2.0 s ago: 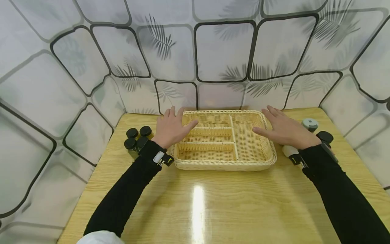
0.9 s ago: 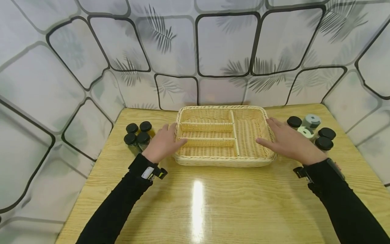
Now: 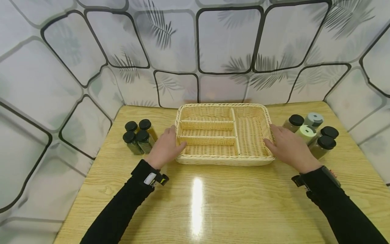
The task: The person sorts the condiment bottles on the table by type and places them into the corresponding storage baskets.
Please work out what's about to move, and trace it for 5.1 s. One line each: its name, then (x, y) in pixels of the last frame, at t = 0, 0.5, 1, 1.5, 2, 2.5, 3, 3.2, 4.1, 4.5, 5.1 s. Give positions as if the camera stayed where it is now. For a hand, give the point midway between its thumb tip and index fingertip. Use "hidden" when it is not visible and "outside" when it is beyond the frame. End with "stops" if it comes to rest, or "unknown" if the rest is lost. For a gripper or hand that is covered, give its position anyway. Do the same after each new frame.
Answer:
small green spice jar with black lid: (146, 142) (146, 142) (146, 142) (146, 142) (146, 142) (146, 142) (146, 142) (146, 142) (151, 145) stops
left hand: (180, 134) (180, 135) (179, 134) (179, 135) (177, 134) (177, 134) (177, 135) (177, 135) (159, 131) (148, 132) (147, 135)

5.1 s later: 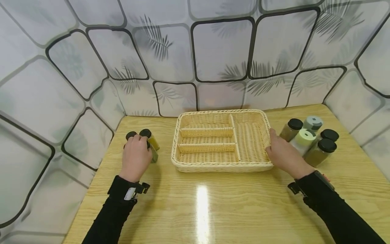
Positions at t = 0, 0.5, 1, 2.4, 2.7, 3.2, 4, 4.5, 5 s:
small green spice jar with black lid: (152, 153) (154, 151) (157, 139) (208, 113) (212, 114) (217, 118) (220, 121) (223, 121) (224, 121)
left hand: (147, 144) (150, 144) (154, 131) (207, 104) (212, 106) (217, 107) (221, 109) (224, 110) (225, 112)

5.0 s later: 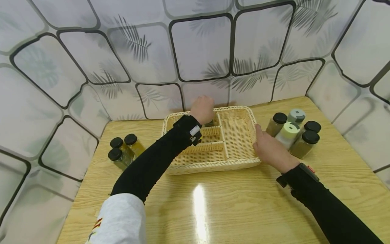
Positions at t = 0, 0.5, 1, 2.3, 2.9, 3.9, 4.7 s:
small green spice jar with black lid: (119, 159) (119, 159) (119, 159) (119, 159) (119, 159) hidden (126, 162)
left hand: (211, 111) (211, 112) (208, 111) (183, 117) (165, 124) (144, 136) (128, 147)

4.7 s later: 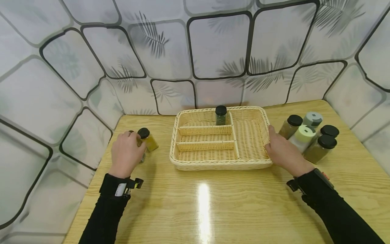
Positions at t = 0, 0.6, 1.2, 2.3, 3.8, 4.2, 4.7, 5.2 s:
small green spice jar with black lid: (140, 155) (141, 154) (140, 153) (142, 149) (170, 119) (179, 114) (186, 112) (191, 113)
left hand: (142, 141) (137, 142) (134, 143) (139, 139) (168, 108) (179, 103) (184, 101) (191, 104)

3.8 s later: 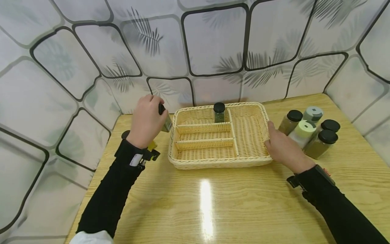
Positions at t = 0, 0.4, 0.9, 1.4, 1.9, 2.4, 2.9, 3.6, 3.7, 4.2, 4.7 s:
small green spice jar with black lid: (165, 119) (175, 114) (182, 111) (188, 112) (190, 116) (191, 117) stops
left hand: (164, 107) (175, 101) (181, 99) (188, 102) (192, 105) (195, 108) (195, 109) (197, 112) stops

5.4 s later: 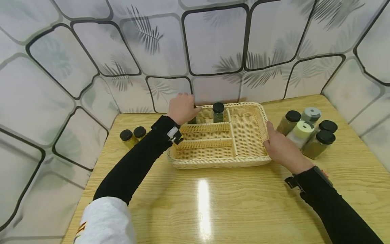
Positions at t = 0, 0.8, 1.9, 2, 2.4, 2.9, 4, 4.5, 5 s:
left hand: (195, 109) (186, 106) (163, 116) (161, 117) (155, 120) (149, 125) (143, 130) stops

